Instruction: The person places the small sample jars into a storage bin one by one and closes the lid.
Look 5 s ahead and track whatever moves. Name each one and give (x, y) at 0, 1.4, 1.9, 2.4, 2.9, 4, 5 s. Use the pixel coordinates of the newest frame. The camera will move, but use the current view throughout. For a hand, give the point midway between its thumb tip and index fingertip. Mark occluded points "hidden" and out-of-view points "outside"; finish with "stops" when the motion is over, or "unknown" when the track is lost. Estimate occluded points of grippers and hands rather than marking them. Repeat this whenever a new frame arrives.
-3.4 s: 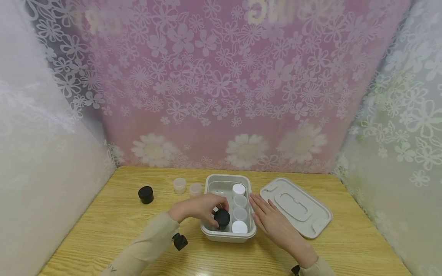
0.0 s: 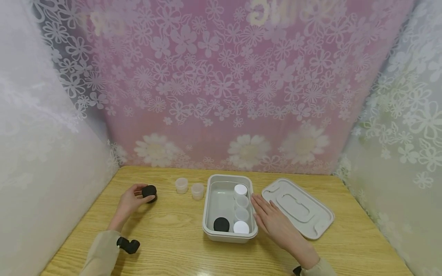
small black jar: (149, 193) (193, 185) (209, 188) (219, 196) (223, 206) (221, 210) (221, 210)
left hand: (156, 190) (199, 183) (216, 187) (227, 196) (229, 206) (229, 193) (194, 168)

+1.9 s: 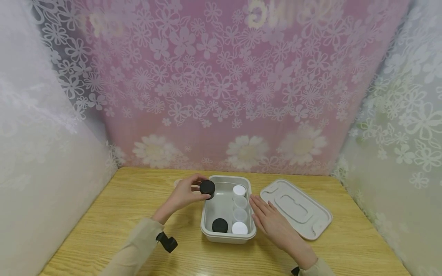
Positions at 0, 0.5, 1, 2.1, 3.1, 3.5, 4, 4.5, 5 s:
small black jar: (207, 189) (218, 197) (222, 207) (220, 210) stops
left hand: (215, 188) (225, 197) (227, 207) (228, 194) (193, 169) (186, 175) (186, 181) (186, 183) (186, 177)

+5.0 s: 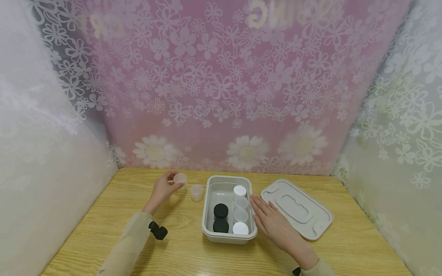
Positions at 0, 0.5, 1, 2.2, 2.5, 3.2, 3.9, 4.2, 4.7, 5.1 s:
small translucent jar: (180, 180) (189, 175) (205, 173) (221, 193) (221, 197) stops
left hand: (186, 177) (195, 173) (212, 172) (227, 193) (226, 197) (229, 189) (212, 166) (205, 169) (202, 186) (204, 189)

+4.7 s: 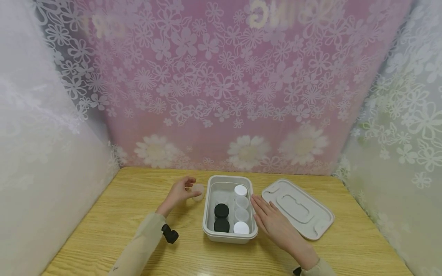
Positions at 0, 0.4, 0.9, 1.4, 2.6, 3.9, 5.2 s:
small translucent jar: (198, 192) (197, 191) (197, 182) (201, 172) (223, 182) (222, 184) (224, 191)
left hand: (203, 185) (205, 189) (204, 181) (209, 171) (231, 181) (229, 184) (227, 185)

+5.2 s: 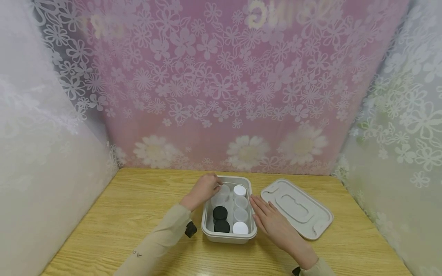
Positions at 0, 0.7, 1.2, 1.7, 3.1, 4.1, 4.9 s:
white plastic bin lid: (297, 209) (297, 209) (297, 209) (297, 209) (301, 206) (276, 186) (254, 184)
left hand: (226, 186) (242, 183) (280, 200) (296, 220) (291, 217) (255, 190) (233, 184)
right hand: (256, 207) (263, 201) (302, 194) (323, 193) (331, 204) (307, 195) (286, 185)

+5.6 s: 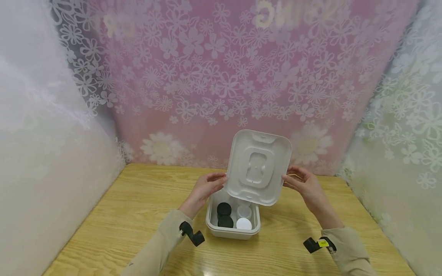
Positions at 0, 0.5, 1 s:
white plastic bin lid: (258, 167) (257, 168) (253, 180)

